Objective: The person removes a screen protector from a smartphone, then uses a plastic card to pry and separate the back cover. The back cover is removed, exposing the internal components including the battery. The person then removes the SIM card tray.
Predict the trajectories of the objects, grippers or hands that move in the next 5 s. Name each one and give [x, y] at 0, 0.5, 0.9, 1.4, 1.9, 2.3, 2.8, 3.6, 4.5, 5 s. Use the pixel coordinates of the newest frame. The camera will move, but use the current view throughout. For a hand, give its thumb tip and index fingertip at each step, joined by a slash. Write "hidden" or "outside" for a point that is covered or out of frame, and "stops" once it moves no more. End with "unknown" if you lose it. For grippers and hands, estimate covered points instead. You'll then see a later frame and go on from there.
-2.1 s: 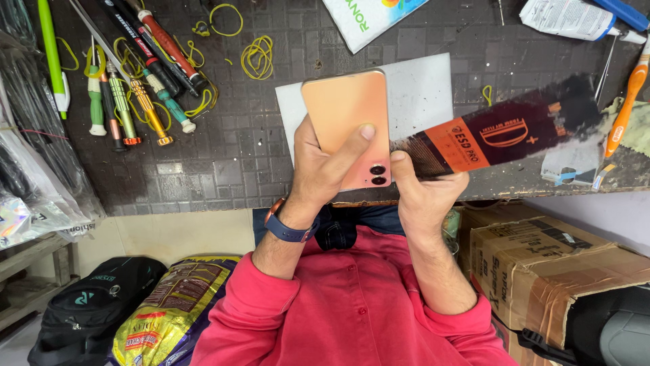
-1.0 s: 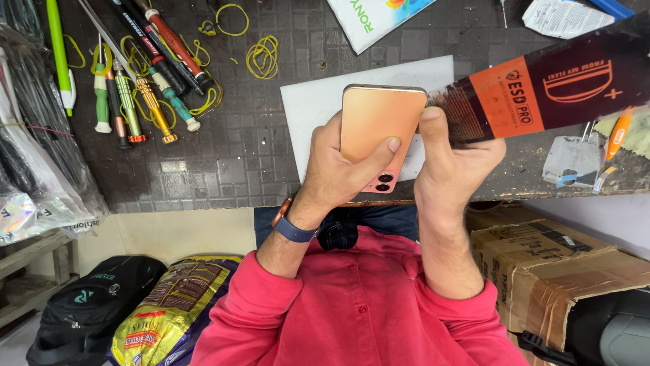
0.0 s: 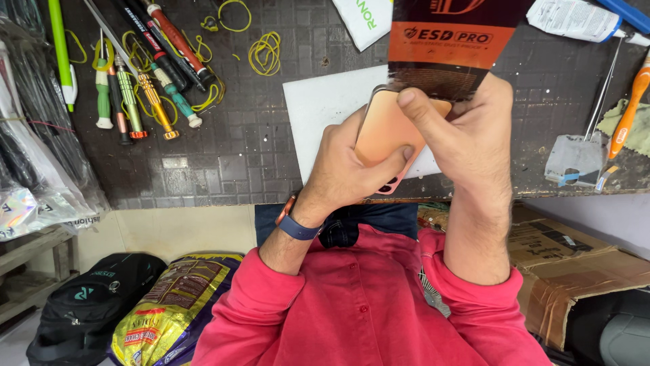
smartphone: [394, 136] [413, 120] [369, 128] [360, 128] [357, 125] [358, 125] [359, 124] [356, 127] [358, 127] [361, 125]
peach phone back cover with grey inside: [394, 136] [413, 120] [369, 130] [360, 130] [357, 127] [358, 127] [359, 126] [356, 127] [358, 127] [361, 125]
black and orange plastic card: [452, 25] [601, 64] [560, 144] [551, 155] [545, 157] [544, 162] [542, 163] [511, 144] [493, 73] [484, 52]
left hand: [406, 150]/[397, 117] [362, 133]/[330, 96] [324, 119]/[306, 87] [323, 116]/[305, 89] [317, 113]/[303, 90] [319, 114]/[303, 91] [320, 112]/[306, 93] [331, 116]/[311, 89] [341, 112]/[330, 87] [346, 111]/[332, 91]
right hand: [404, 96]/[409, 84] [508, 102]/[518, 90] [452, 152]/[454, 148] [441, 156]/[442, 156] [443, 159]/[442, 161] [439, 156]/[446, 151] [440, 156]/[446, 153] [419, 156]/[429, 144] [391, 133]/[402, 120] [385, 121]/[397, 105]

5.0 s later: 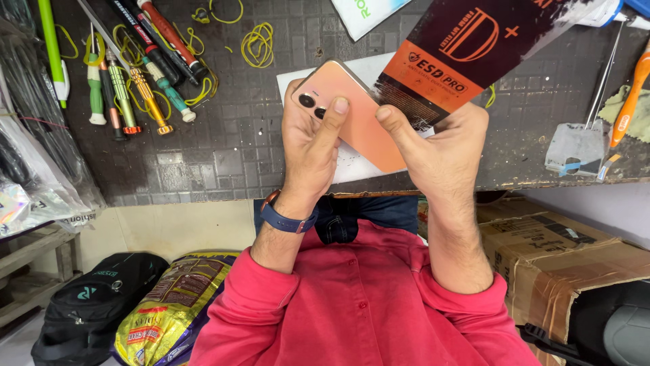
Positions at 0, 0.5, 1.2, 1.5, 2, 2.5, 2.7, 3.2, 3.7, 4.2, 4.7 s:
smartphone: [355, 116] [354, 115] [367, 116] [367, 116] [368, 116] [372, 123] [370, 124] [431, 105] [430, 114] [379, 112] [374, 121]
peach phone back cover with grey inside: [355, 116] [354, 115] [367, 116] [367, 116] [368, 116] [372, 123] [370, 124] [431, 105] [430, 114] [379, 112] [374, 121]
black and orange plastic card: [477, 36] [460, 35] [481, 35] [483, 32] [476, 35] [448, 25] [453, 26] [588, 118] [591, 148] [554, 134] [536, 125]
white foam pad: [370, 73] [370, 73] [370, 73] [370, 73] [370, 73] [370, 73] [370, 73] [370, 73] [347, 91] [336, 76] [345, 80]
left hand: [340, 102]/[325, 83] [336, 101]/[325, 86] [352, 109]/[338, 95] [353, 110]/[338, 96] [352, 108]/[340, 95] [360, 112]/[347, 100] [362, 116]/[346, 94] [407, 171]/[361, 98] [395, 157]/[380, 93] [346, 152]/[353, 74] [372, 146]/[362, 83]
right hand: [379, 110]/[391, 94] [375, 105]/[390, 92] [378, 99]/[398, 83] [375, 97]/[397, 85] [375, 88]/[394, 76] [371, 79]/[381, 76] [366, 87]/[376, 78] [495, 106]/[505, 83] [496, 121]/[505, 99] [449, 130]/[455, 114] [448, 138]/[447, 122]

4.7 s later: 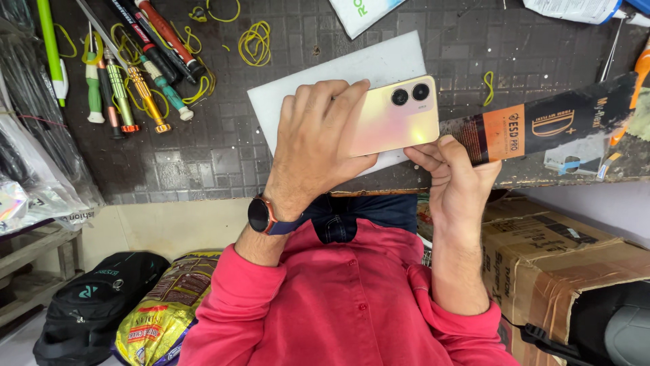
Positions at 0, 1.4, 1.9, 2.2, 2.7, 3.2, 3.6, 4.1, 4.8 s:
smartphone: [374, 120] [374, 122] [378, 128] [378, 130] [379, 137] [381, 140] [379, 143] [379, 128] [377, 137]
peach phone back cover with grey inside: [374, 120] [375, 122] [377, 128] [377, 131] [378, 139] [380, 141] [379, 144] [377, 130] [367, 133]
black and orange plastic card: [538, 124] [536, 125] [538, 139] [537, 160] [528, 142] [542, 123] [540, 98] [529, 155] [491, 176]
left hand: [371, 145]/[361, 81] [367, 151]/[364, 86] [367, 160]/[375, 87] [365, 160]/[380, 93] [366, 164]/[384, 99] [373, 165]/[388, 105] [384, 177]/[383, 105] [383, 163]/[366, 93] [363, 168]/[357, 90]
right hand: [448, 137]/[447, 121] [446, 128]/[453, 119] [451, 147]/[438, 158] [450, 149]/[434, 158] [450, 141]/[435, 149] [450, 135]/[440, 142] [450, 132]/[440, 139] [426, 173]/[418, 183] [388, 179]/[389, 162]

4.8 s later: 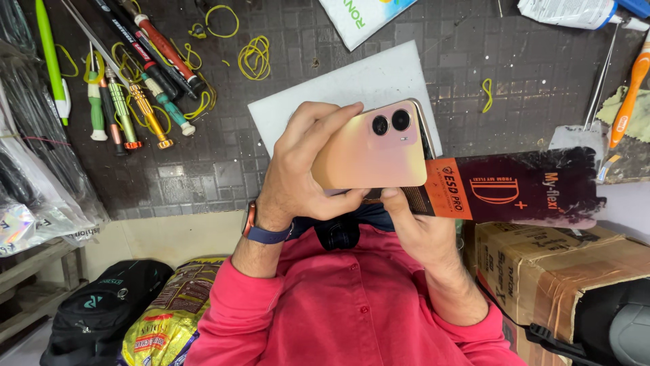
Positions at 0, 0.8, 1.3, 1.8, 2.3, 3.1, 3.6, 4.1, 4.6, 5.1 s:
smartphone: [378, 153] [389, 146] [390, 149] [391, 151] [374, 119] [413, 148] [407, 141] stops
peach phone back cover with grey inside: [368, 148] [331, 131] [264, 97] [252, 90] [244, 96] [313, 91] [277, 59] [308, 32] [330, 16] outside
black and orange plastic card: [493, 188] [501, 156] [494, 148] [499, 150] [482, 118] [519, 182] [528, 217] [581, 221] [579, 217] [578, 215]
left hand: [365, 182]/[357, 107] [337, 174]/[332, 97] [263, 148]/[297, 81] [231, 127]/[291, 79] [260, 137]/[285, 78] [320, 134]/[350, 68] [312, 96]/[312, 76] [315, 54]/[302, 17] [391, 27]/outside [380, 180]/[374, 111]
right hand: [390, 191]/[391, 173] [414, 166]/[415, 150] [421, 165]/[426, 140] [423, 164]/[411, 143] [407, 129]/[398, 109] [426, 174]/[433, 153] [489, 180]/[495, 142] [522, 179]/[509, 151] [517, 177]/[499, 157] [501, 174]/[486, 170]

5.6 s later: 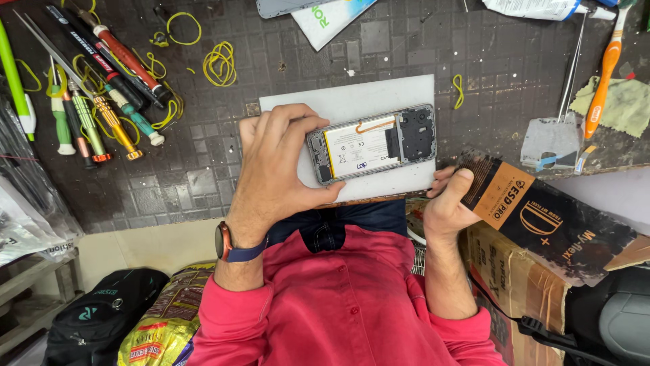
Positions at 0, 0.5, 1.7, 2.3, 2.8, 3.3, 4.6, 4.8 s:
smartphone: [370, 144] [385, 158] [374, 164] [344, 151] stops
black and orange plastic card: [538, 218] [535, 218] [556, 174] [508, 76] [524, 60] stops
white box with colourful print: [330, 20] [330, 20] [330, 20] [330, 20] [330, 20] [302, 6] outside outside
left hand: [338, 188]/[322, 124] [341, 173]/[335, 146] [326, 179]/[323, 165] [304, 152]/[286, 114] [336, 183]/[287, 118] [336, 181]/[285, 119] [338, 180]/[290, 118] [338, 180]/[292, 122]
right hand: [466, 171]/[458, 168] [467, 174]/[457, 171] [466, 171]/[456, 173] [494, 165]/[534, 147] [422, 139]/[420, 126] [356, 40]/outside [472, 38]/[491, 12] outside

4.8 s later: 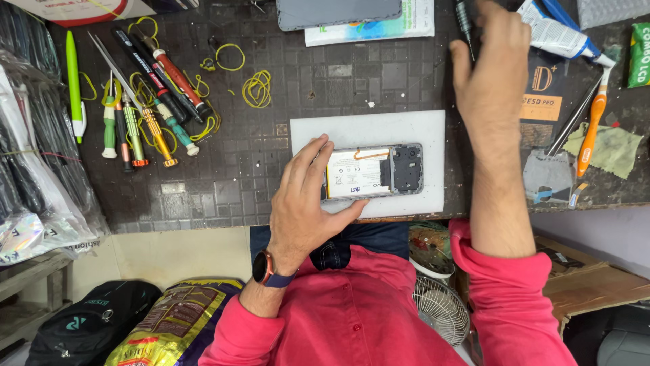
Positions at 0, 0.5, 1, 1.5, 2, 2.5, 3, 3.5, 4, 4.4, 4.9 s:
smartphone: [370, 172] [370, 169] [370, 175] [369, 171] [372, 171] [373, 171] [374, 169] [378, 165] [376, 166] [344, 180] [351, 179]
grey precision screwdriver: [463, 20] [504, 20] [536, 69] [531, 54] [501, 59] [483, 56] [454, 51] stops
small black SIM ejector tool: hidden hidden hidden hidden hidden hidden [502, 102] [470, 159] [454, 187] [420, 223] [417, 221]
left hand: [363, 197]/[329, 142] [362, 196]/[328, 143] [362, 201]/[331, 153] [358, 200]/[322, 149] [359, 199]/[325, 151] [360, 200]/[328, 153] [361, 201]/[331, 155] [360, 195]/[332, 153] [344, 159]/[326, 147] [291, 147]/[310, 142] [308, 145]/[307, 139]
right hand: [461, 49]/[479, 12] [505, 50]/[507, 21] [510, 77]/[568, 61] [512, 65]/[547, 46] [505, 84]/[515, 65] [498, 89]/[498, 63] [493, 85]/[476, 90] [460, 140]/[453, 135] [426, 166]/[444, 161] [388, 206]/[414, 204] [393, 206]/[411, 205]

